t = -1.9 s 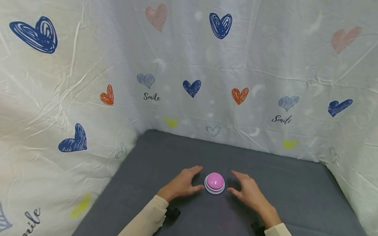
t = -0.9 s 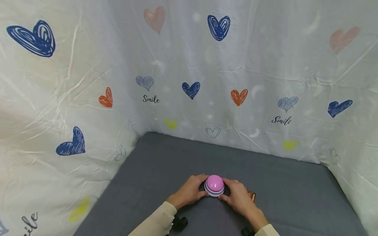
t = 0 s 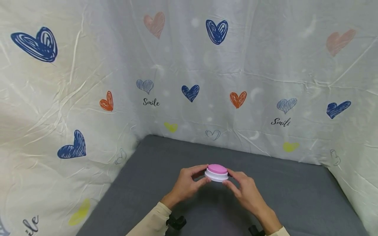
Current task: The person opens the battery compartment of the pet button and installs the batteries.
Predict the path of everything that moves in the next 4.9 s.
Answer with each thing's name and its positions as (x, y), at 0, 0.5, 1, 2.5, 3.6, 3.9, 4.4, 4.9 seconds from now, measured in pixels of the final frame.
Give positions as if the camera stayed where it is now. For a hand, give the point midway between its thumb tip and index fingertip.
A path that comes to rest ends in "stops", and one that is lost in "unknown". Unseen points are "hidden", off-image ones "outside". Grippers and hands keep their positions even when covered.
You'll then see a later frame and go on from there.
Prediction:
pink and white pet button: (217, 173) (216, 171) (215, 175) (214, 190) stops
left hand: (199, 171) (196, 168) (196, 169) (196, 184) stops
right hand: (212, 174) (212, 171) (212, 172) (211, 189) (205, 180) (201, 181) stops

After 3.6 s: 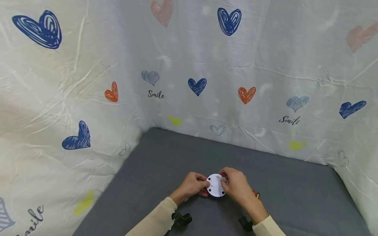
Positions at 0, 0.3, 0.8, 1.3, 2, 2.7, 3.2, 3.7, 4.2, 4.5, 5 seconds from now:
white battery cover: (220, 180) (218, 179) (216, 180) (216, 180) (216, 180) (216, 180) (215, 180) (237, 173) (264, 185) (269, 193) (269, 203)
right hand: (209, 176) (205, 177) (203, 178) (204, 179) (203, 178) (203, 176) (203, 174) (224, 168) (249, 178) (254, 186) (255, 196)

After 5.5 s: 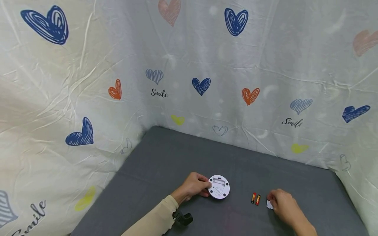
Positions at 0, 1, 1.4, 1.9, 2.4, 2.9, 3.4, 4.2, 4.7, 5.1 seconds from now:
orange and black battery: (258, 200) (258, 200) (258, 200) (259, 194) (249, 182) (235, 180) (224, 181) (218, 180) stops
right hand: (255, 198) (243, 200) (243, 202) (245, 195) (234, 183) (221, 180) (211, 179) (205, 179) (211, 175) (218, 180)

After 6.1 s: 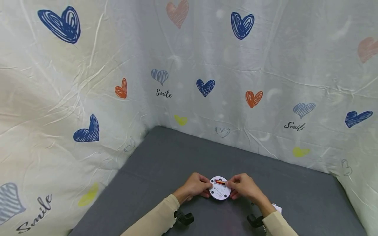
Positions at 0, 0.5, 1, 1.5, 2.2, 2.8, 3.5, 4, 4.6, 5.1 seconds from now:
orange and black battery: (254, 200) (254, 200) (254, 200) (254, 200) (254, 200) (254, 200) (254, 200) (253, 200) (244, 185) (232, 179)
right hand: (214, 183) (215, 184) (215, 185) (219, 180) (235, 178) (240, 190) (240, 198) (239, 198) (230, 184) (220, 179)

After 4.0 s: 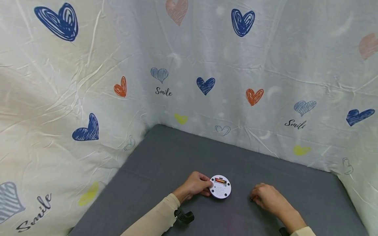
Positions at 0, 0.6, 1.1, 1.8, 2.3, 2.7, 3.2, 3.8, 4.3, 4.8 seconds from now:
orange and black battery: (253, 199) (244, 184) (233, 178) (219, 180) stops
right hand: (239, 197) (230, 183) (220, 178) (207, 179) (206, 180) (206, 180) (207, 181) (215, 177) (212, 180) (209, 182)

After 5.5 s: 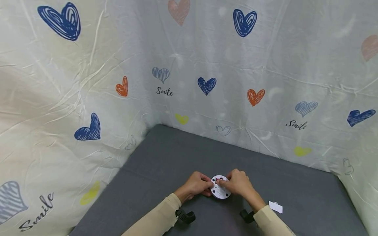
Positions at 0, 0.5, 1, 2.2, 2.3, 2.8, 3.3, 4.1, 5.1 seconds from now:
white battery cover: (276, 207) (276, 207) (276, 207) (275, 206) (275, 205) (274, 205) (264, 195) (240, 180) (221, 180)
right hand: (210, 181) (213, 178) (230, 174) (258, 201) (259, 202) (258, 203) (248, 194) (226, 178) (209, 178)

